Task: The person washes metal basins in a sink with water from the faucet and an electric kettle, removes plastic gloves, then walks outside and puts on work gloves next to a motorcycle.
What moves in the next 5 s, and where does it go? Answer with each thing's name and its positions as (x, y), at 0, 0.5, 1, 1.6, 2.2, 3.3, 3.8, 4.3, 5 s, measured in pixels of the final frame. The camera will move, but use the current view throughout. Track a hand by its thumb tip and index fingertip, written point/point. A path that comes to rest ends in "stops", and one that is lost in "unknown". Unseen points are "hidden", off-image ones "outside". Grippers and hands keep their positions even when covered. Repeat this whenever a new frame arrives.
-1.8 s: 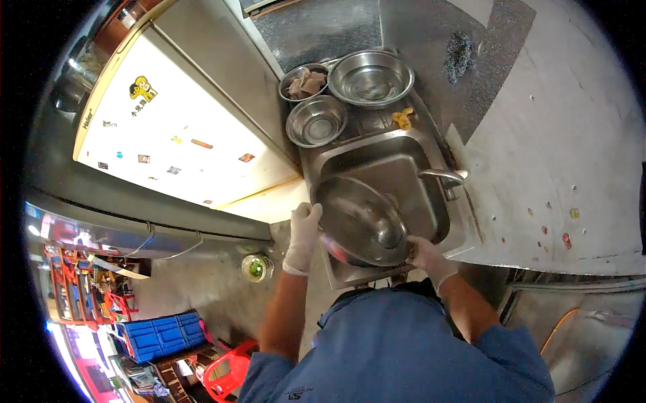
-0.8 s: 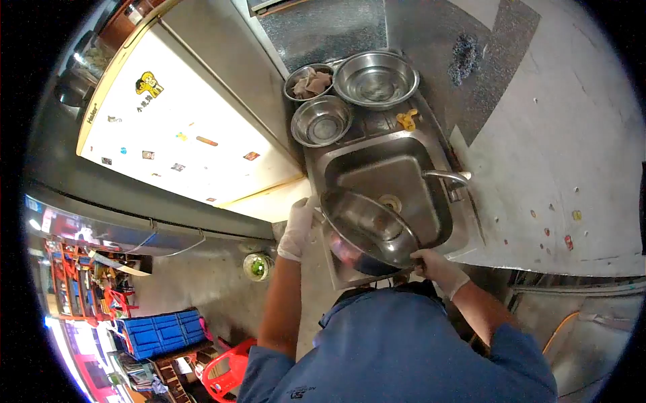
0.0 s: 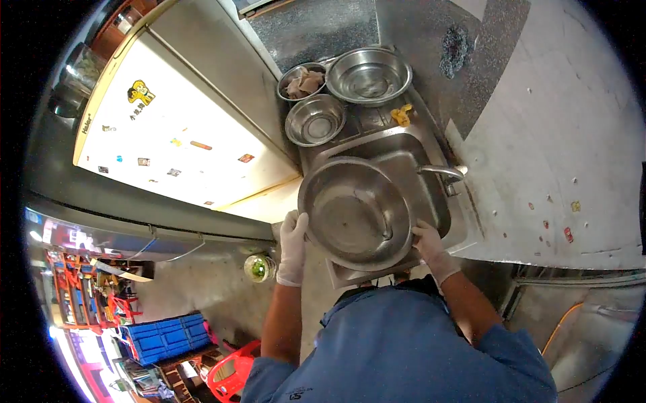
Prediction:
large steel basin: (355, 214) (355, 203) (367, 207) (360, 201) (363, 179) (324, 188) (284, 226) (270, 256) (301, 197)
small steel basin: (315, 120) (315, 120) (315, 120) (315, 120) (315, 120) (315, 120) (315, 120) (311, 121) (388, 184)
left hand: (305, 214)/(306, 221) (323, 237)/(324, 242) (317, 227)/(320, 231) (340, 236)/(335, 240) (353, 238)/(347, 238) (316, 246)/(308, 247) (278, 276)/(274, 280) (269, 306)/(264, 310) (278, 244)/(277, 249)
right hand: (413, 229)/(409, 223) (394, 238)/(395, 238) (410, 226)/(411, 225) (383, 255)/(382, 252) (359, 245)/(358, 238) (358, 231)/(357, 228) (347, 214)/(345, 216) (329, 131)/(331, 136) (407, 204)/(408, 201)

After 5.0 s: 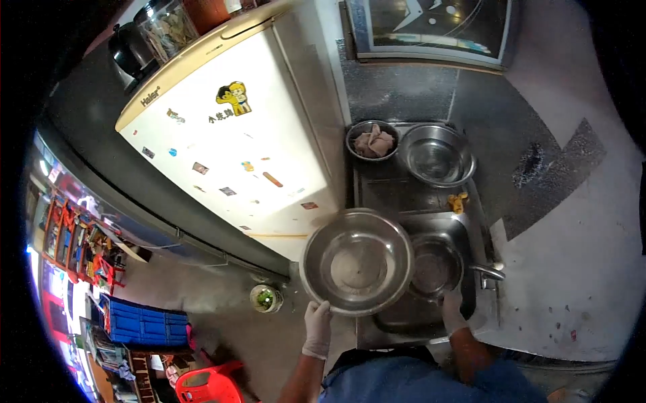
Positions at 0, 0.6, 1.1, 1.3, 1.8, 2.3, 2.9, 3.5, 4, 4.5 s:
large steel basin: (356, 262) (388, 205) (386, 194) (386, 190) (392, 195) (392, 186) (388, 192) stops
small steel basin: (434, 267) (450, 300) (449, 303) (450, 302) (448, 297) (446, 296) (443, 293) (425, 295) (426, 285) (429, 278)
left hand: (327, 303)/(324, 307) (374, 238)/(369, 241) (381, 225)/(377, 225) (385, 222)/(380, 219) (390, 228)/(384, 225) (396, 217)/(390, 215) (370, 232)/(367, 228) (398, 300)/(398, 297) (401, 298)/(401, 292) (406, 292)/(405, 290)
right hand: (444, 287)/(444, 284) (458, 326)/(462, 321) (460, 328)/(465, 321) (458, 331)/(461, 326) (455, 326)/(457, 323) (458, 323)/(459, 321) (456, 318)/(453, 318) (458, 304)/(453, 303) (487, 285)/(481, 284) (462, 290)/(455, 292)

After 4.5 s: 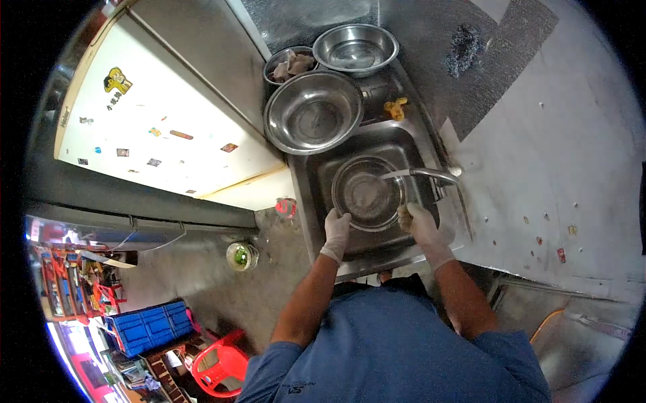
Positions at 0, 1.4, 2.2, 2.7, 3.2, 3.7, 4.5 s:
small steel basin: (368, 193) (367, 174) (383, 201) (383, 201) (354, 184) (346, 191) (364, 192)
left hand: (348, 214)/(348, 211) (351, 205)/(348, 201) (363, 226)/(363, 221) (361, 226)/(362, 221) (336, 212)/(334, 204) (335, 218)/(331, 212) (341, 211)/(338, 210)
right hand: (411, 203)/(403, 206) (364, 210)/(358, 201) (376, 201)/(377, 191) (361, 201)/(355, 196) (381, 224)/(379, 221) (388, 188)/(396, 182) (398, 199)/(398, 191)

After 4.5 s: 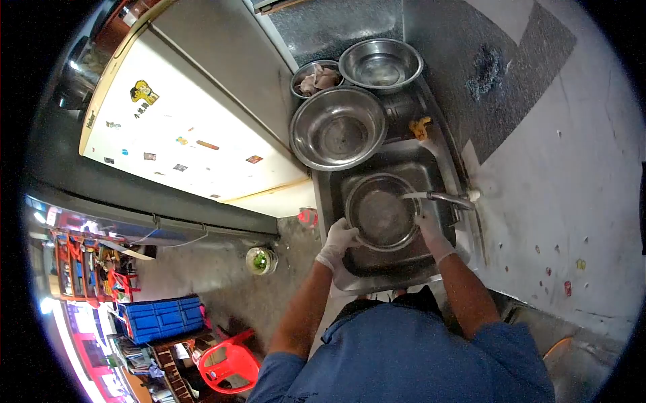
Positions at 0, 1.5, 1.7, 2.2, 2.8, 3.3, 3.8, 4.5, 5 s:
small steel basin: (383, 212) (395, 212) (386, 217) (359, 205) (340, 128) stops
left hand: (359, 228)/(356, 227) (365, 215)/(369, 223) (360, 223)/(361, 231) (327, 225)/(332, 227) (328, 154)/(326, 149) (348, 164)/(345, 153) (357, 216)/(387, 211) (375, 220)/(369, 210) (406, 212)/(386, 201)
right hand: (417, 219)/(417, 210) (418, 239)/(418, 239) (412, 247)/(412, 246) (412, 248)/(404, 247) (418, 252)/(410, 249) (440, 242)/(416, 239) (409, 224)/(402, 213) (375, 227)/(369, 224) (403, 215)/(398, 216)

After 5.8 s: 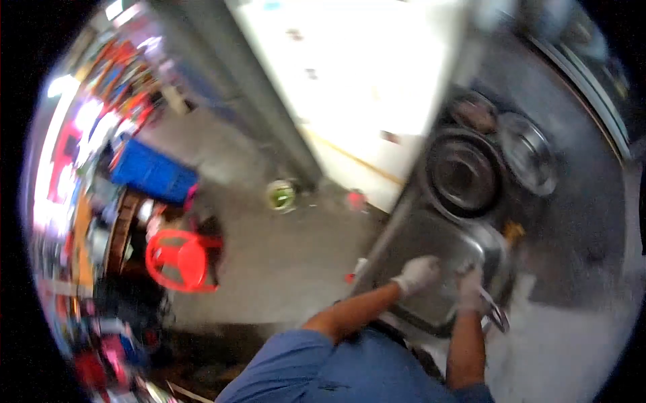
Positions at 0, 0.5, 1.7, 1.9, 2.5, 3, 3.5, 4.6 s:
left hand: (439, 270)/(438, 265) (468, 278)/(480, 262) (477, 251)/(482, 253) (478, 262)/(482, 266) (475, 289)/(483, 273) (472, 257)/(473, 261) (455, 273)/(463, 272) (468, 293)/(469, 290)
right hand: (473, 259)/(467, 258) (482, 270)/(484, 263) (484, 274)/(481, 272) (485, 270)/(485, 268) (467, 289)/(462, 278) (479, 263)/(479, 256) (484, 269)/(488, 268) (491, 338)/(489, 330)

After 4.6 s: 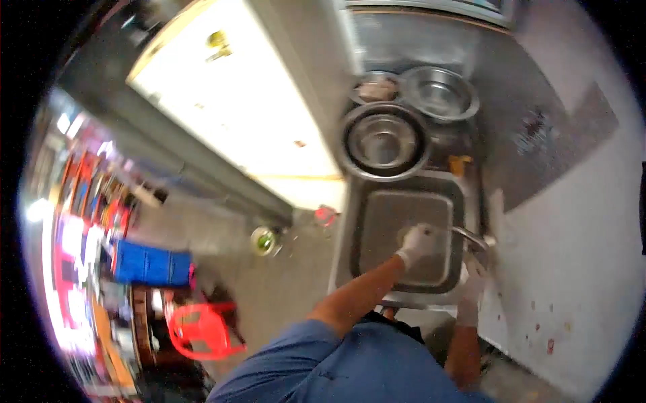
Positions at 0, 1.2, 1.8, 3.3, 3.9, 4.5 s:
left hand: (434, 235)/(435, 232) (240, 308)/(243, 306) (222, 335)/(226, 334) (130, 227)/(135, 223) (127, 224)/(132, 222) (122, 223)/(121, 216)
right hand: (469, 260)/(466, 254) (250, 273)/(254, 271) (237, 252)/(242, 257) (132, 222)/(134, 223) (129, 219)/(130, 218) (124, 212)/(124, 217)

